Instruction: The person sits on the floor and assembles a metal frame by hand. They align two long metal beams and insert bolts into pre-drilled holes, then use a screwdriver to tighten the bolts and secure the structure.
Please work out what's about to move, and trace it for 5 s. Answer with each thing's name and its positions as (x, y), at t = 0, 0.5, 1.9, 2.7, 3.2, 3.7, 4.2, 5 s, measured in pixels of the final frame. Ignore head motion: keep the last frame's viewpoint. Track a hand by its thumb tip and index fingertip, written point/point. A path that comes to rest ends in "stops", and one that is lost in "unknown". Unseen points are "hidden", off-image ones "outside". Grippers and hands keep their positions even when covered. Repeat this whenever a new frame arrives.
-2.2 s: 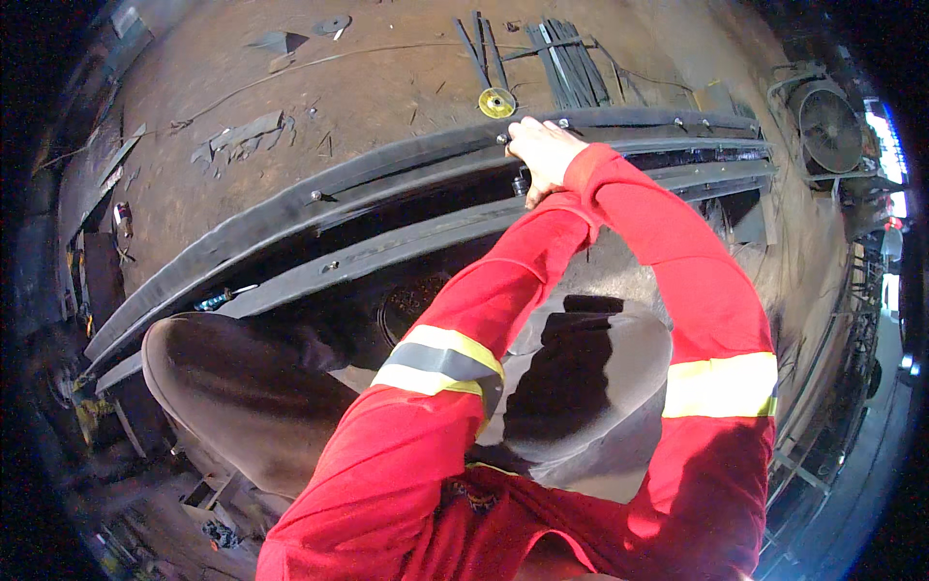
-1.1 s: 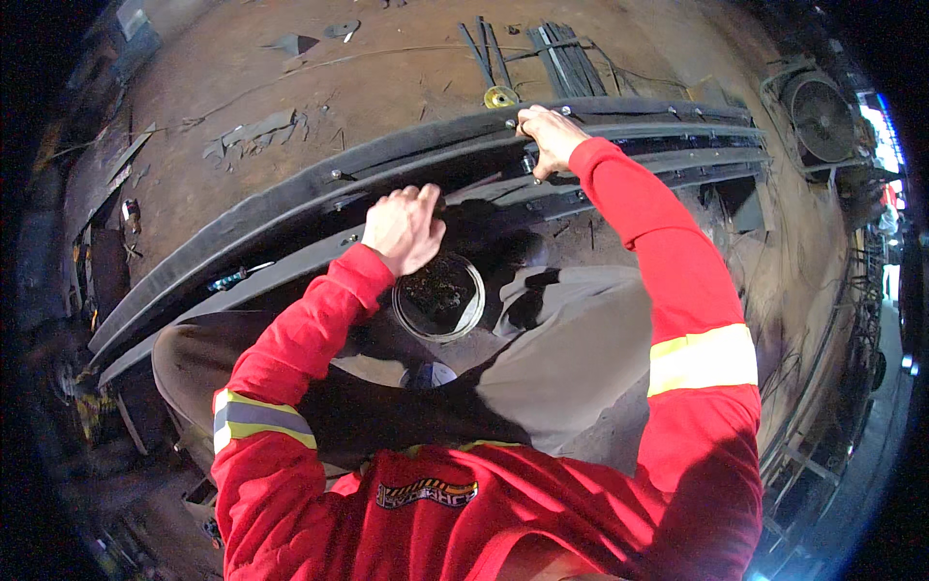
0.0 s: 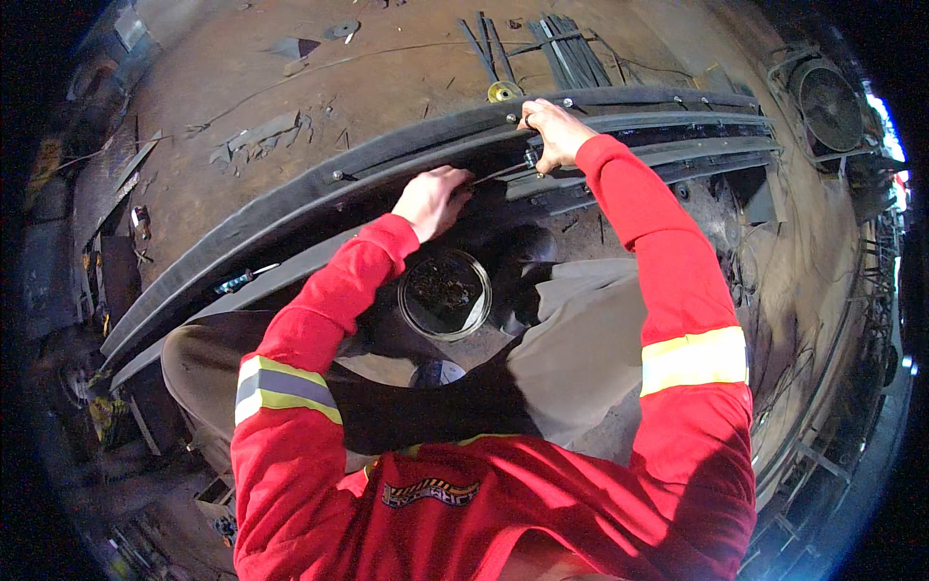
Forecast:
yellow and black screwdriver: (473, 183) (478, 181) (470, 178) (514, 160) (533, 150) (550, 141) (565, 149) (398, 225)
small black metal socket tool: (531, 155) (534, 155) (529, 159) (541, 154) (531, 153) (520, 153) (503, 174) (479, 202)
left hand: (468, 193)/(468, 182) (479, 188)/(455, 184) (477, 177)/(452, 175) (523, 149)/(519, 136) (574, 138)/(579, 123) (626, 136)/(616, 113) (561, 165)/(544, 142) (386, 242)/(394, 221)
right hand: (541, 164)/(524, 131) (544, 164)/(527, 130) (508, 141)/(518, 122) (507, 136)/(519, 123) (520, 139)/(531, 133) (512, 139)/(527, 132) (539, 175)/(545, 165) (469, 211)/(483, 193)

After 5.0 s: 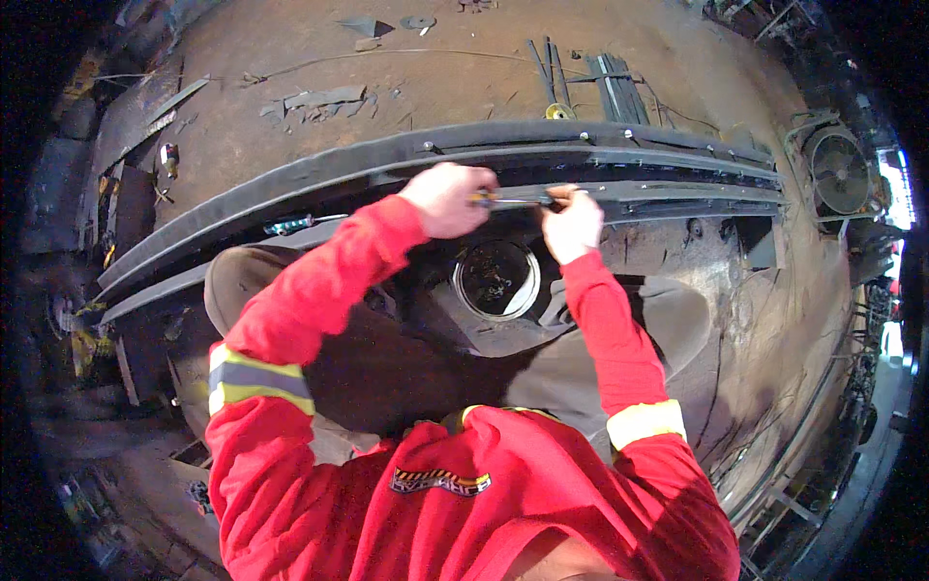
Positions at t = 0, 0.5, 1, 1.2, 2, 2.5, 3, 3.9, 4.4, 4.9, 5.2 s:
yellow and black screwdriver: (491, 199) (383, 204) (391, 200) (389, 201) (384, 191) (386, 183) (384, 186) (443, 127) (476, 143) (480, 158) (482, 166)
small black metal socket tool: (549, 200) (430, 190) (435, 186) (434, 188) (432, 182) (432, 180) (434, 182) hidden hidden hidden (427, 181)
left hand: (477, 212)/(486, 196) (378, 212)/(381, 198) (381, 206)/(379, 196) (379, 207)/(375, 196) (375, 197)/(371, 186) (383, 188)/(368, 177) (382, 189)/(360, 183) (458, 128)/(457, 114) (486, 161)/(492, 129) (500, 154)/(484, 144) (503, 147)/(486, 131)
right hand: (539, 206)/(553, 193) (429, 205)/(440, 191) (434, 202)/(446, 189) (433, 203)/(444, 190) (432, 195)/(443, 180) (433, 196)/(445, 182) (440, 195)/(435, 160) (441, 194)/(439, 162) (455, 189)/(456, 167) (461, 177)/(457, 168) (440, 151)/(437, 166)

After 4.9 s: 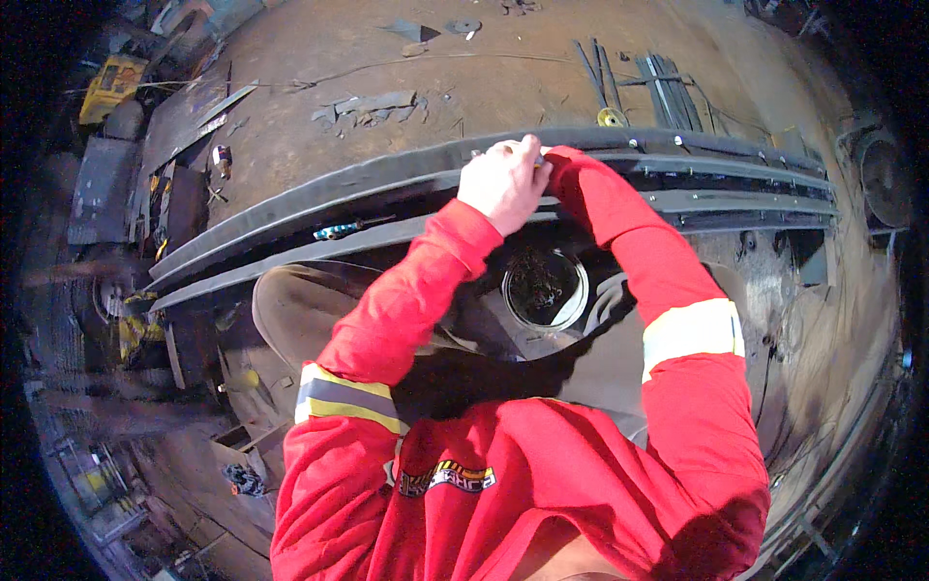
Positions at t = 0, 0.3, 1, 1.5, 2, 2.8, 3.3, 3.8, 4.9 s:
yellow and black screwdriver: (528, 169) (531, 177) (536, 191) hidden hidden hidden (530, 189) (517, 186) (516, 189)
left hand: (547, 166)/(531, 155) (551, 158)/(532, 142) (613, 195)/(602, 172) (620, 220)/(614, 199) (584, 224)/(582, 211) (575, 217)/(574, 210) (582, 192)/(578, 183) (583, 186)/(581, 180) (594, 181)/(590, 180)
right hand: (511, 186)/(508, 177) (490, 160)/(488, 174) (500, 206)/(495, 169) (496, 203)/(491, 170) (498, 202)/(495, 172) (497, 201)/(490, 165) (534, 267)/(540, 240) (478, 230)/(491, 204) (471, 207)/(488, 193)

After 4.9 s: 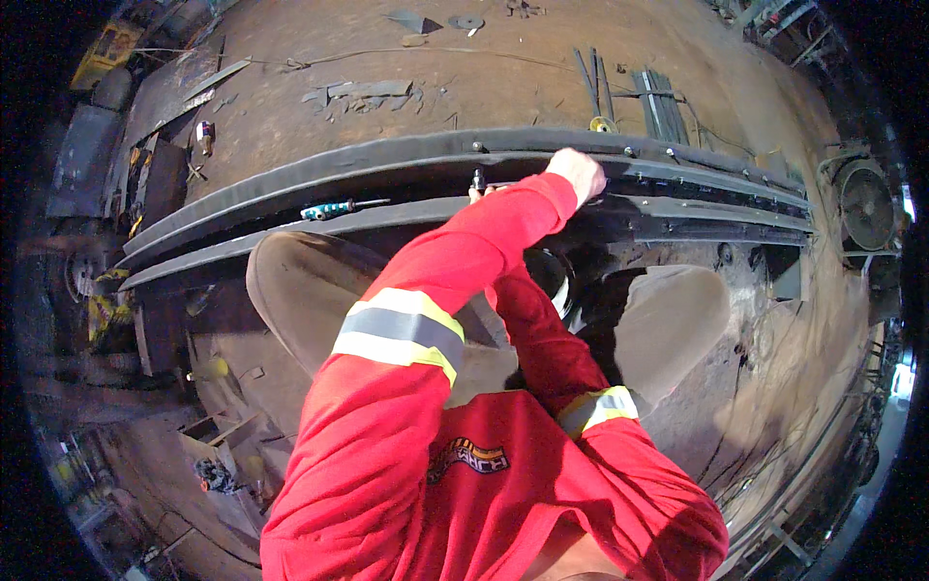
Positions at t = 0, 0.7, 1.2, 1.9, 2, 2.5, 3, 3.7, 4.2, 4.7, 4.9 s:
yellow and black screwdriver: (508, 184) (539, 187) (511, 190) (554, 183) (576, 190) (400, 166) (411, 210) (418, 210) (441, 159) (443, 163) (440, 171)
left hand: (586, 182)/(582, 181) (591, 191)/(587, 192) (580, 193)/(578, 191) (609, 188)/(606, 189) (628, 189)/(624, 191) (394, 180)/(393, 170) (411, 219)/(396, 207) (419, 217)/(408, 204) (421, 175)/(433, 149) (440, 175)/(439, 154) (441, 181)/(436, 166)
right hand: (464, 199)/(481, 187) (466, 195)/(482, 193) (466, 197)/(484, 200) (471, 192)/(486, 197) (470, 191)/(485, 196) (472, 196)/(484, 197) (477, 201)/(492, 203) (473, 209)/(490, 206) (472, 215)/(490, 204) (485, 204)/(479, 149) (487, 205)/(480, 165)

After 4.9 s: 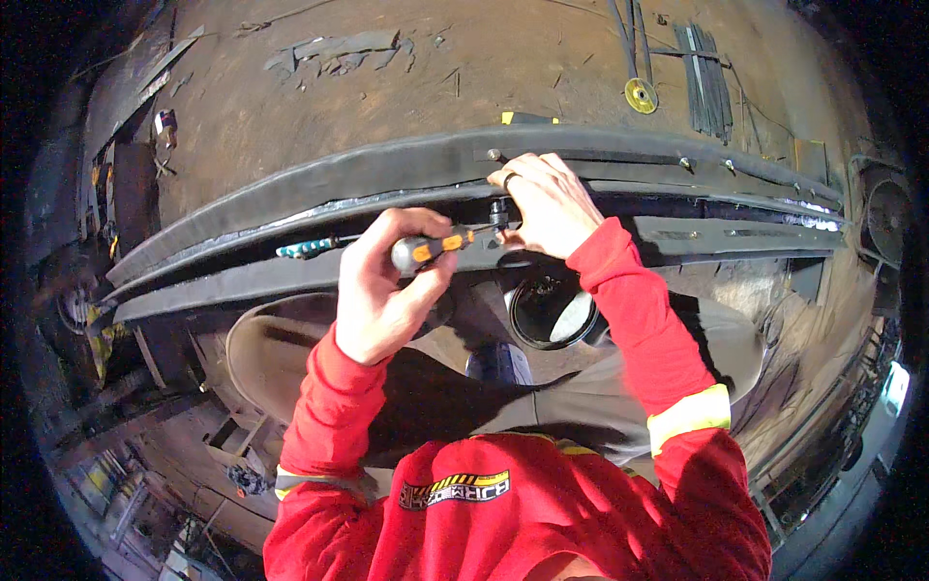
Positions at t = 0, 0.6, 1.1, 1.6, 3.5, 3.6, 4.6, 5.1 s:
yellow and black screwdriver: (450, 243) (466, 222) (525, 231) (577, 240) hidden hidden hidden hidden
small black metal socket tool: (499, 215) (499, 218) (499, 224) (499, 231) (492, 201) (489, 204) (491, 200) (478, 196)
left hand: (452, 260)/(444, 235) (483, 222)/(490, 221) (561, 218)/(563, 228) (595, 247)/(588, 234) (611, 236)/(609, 199) (608, 235)/(605, 196) (600, 194)/(579, 157) (592, 215)/(603, 183)
right hand: (508, 233)/(499, 181) (503, 227)/(500, 180) (506, 191)/(492, 178) (486, 183)/(508, 174) (503, 221)/(497, 175) (500, 222)/(493, 175) (493, 217)/(491, 178) (488, 206)/(483, 174)

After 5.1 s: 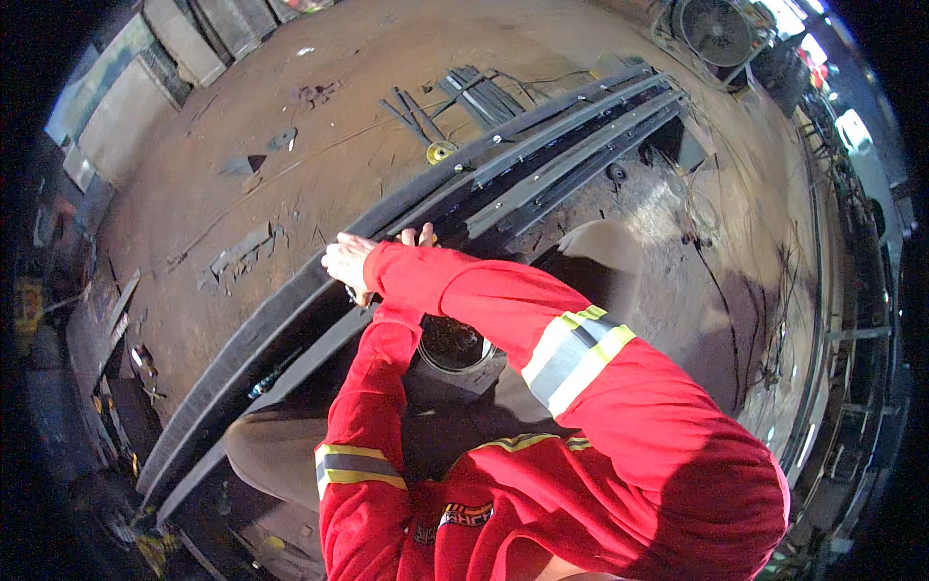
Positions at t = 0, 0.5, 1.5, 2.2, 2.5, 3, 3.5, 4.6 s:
yellow and black screwdriver: hidden hidden (320, 331) (323, 319) (305, 292) (339, 265) (410, 260) (445, 298)
small black metal socket tool: (353, 292) (355, 289) (365, 287) (365, 279) (364, 279) (335, 307) (365, 293) (365, 283)
left hand: (436, 254)/(428, 228) (450, 273)/(462, 251) (320, 342)/(309, 330) (324, 328)/(316, 317) (312, 301)/(298, 285) (364, 265)/(325, 257) (462, 237)/(441, 226) (477, 324)/(477, 307)
right hand: (364, 295)/(347, 276) (362, 303)/(343, 277) (373, 291)/(352, 266) (375, 287)/(351, 261) (377, 287)/(353, 260) (335, 257)/(354, 254) (356, 286)/(365, 260) (374, 286)/(359, 263)

